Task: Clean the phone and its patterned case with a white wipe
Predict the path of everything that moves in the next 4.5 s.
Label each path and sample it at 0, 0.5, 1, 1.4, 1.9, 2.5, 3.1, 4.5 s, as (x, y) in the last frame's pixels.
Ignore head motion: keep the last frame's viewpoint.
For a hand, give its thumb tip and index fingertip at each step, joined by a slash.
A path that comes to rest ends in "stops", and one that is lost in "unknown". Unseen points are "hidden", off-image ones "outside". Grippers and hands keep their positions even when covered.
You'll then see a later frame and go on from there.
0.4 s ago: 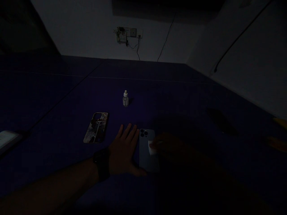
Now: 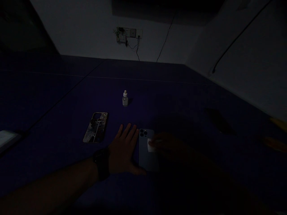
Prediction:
white wipe: (151, 145) (145, 162) (143, 163) (148, 161) (144, 152) (145, 143) (153, 142) (145, 141)
right hand: (157, 150)/(148, 147) (154, 168)/(143, 165) (153, 179)/(140, 168) (157, 176)/(145, 165) (151, 168)/(140, 151) (151, 153)/(143, 142) (157, 145)/(149, 139) (152, 146)/(143, 140)

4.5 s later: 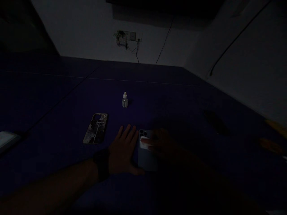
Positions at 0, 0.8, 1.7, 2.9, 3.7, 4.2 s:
white wipe: (145, 143) (152, 144) (152, 149) (149, 142) (152, 144) (152, 145)
right hand: (151, 147)/(143, 141) (160, 146)/(148, 140) (161, 153)/(148, 148) (152, 147)/(145, 140) (155, 145)/(149, 140) (153, 143)/(150, 143)

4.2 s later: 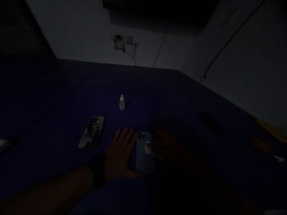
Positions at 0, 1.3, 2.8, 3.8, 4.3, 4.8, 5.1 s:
white wipe: (149, 148) (148, 136) (148, 141) (148, 141) (148, 143) (148, 146) (147, 156)
right hand: (150, 146)/(147, 146) (153, 139)/(147, 135) (150, 143)/(143, 140) (153, 146)/(145, 142) (154, 149)/(146, 145) (154, 153)/(146, 149) (156, 161)/(145, 157)

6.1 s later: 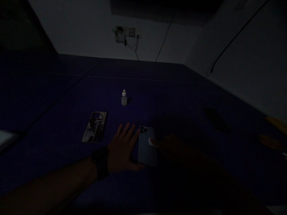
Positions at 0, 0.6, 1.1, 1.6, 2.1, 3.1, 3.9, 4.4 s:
white wipe: (152, 142) (152, 159) (152, 140) (152, 132) (151, 127) (149, 137) (145, 135) (146, 140)
right hand: (161, 151)/(149, 145) (160, 161)/(149, 158) (155, 141)/(151, 143) (152, 131)/(150, 133) (152, 127)/(151, 130) (150, 138)/(148, 139) (147, 140)/(142, 139) (150, 139)/(147, 140)

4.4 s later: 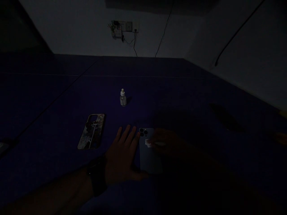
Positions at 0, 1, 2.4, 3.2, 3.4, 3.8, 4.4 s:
white wipe: (148, 143) (151, 144) (152, 147) (155, 151) (153, 145) (153, 146) (143, 151)
right hand: (153, 143)/(149, 143) (156, 142)/(152, 144) (156, 150)/(154, 151) (156, 151)/(155, 152) (157, 148)/(155, 149) (156, 148)/(151, 148) (152, 152)/(145, 151)

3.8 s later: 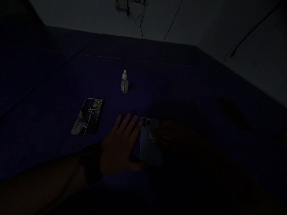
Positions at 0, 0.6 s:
white wipe: (153, 137) (143, 141)
right hand: (156, 139)/(151, 138) (152, 143)/(144, 142)

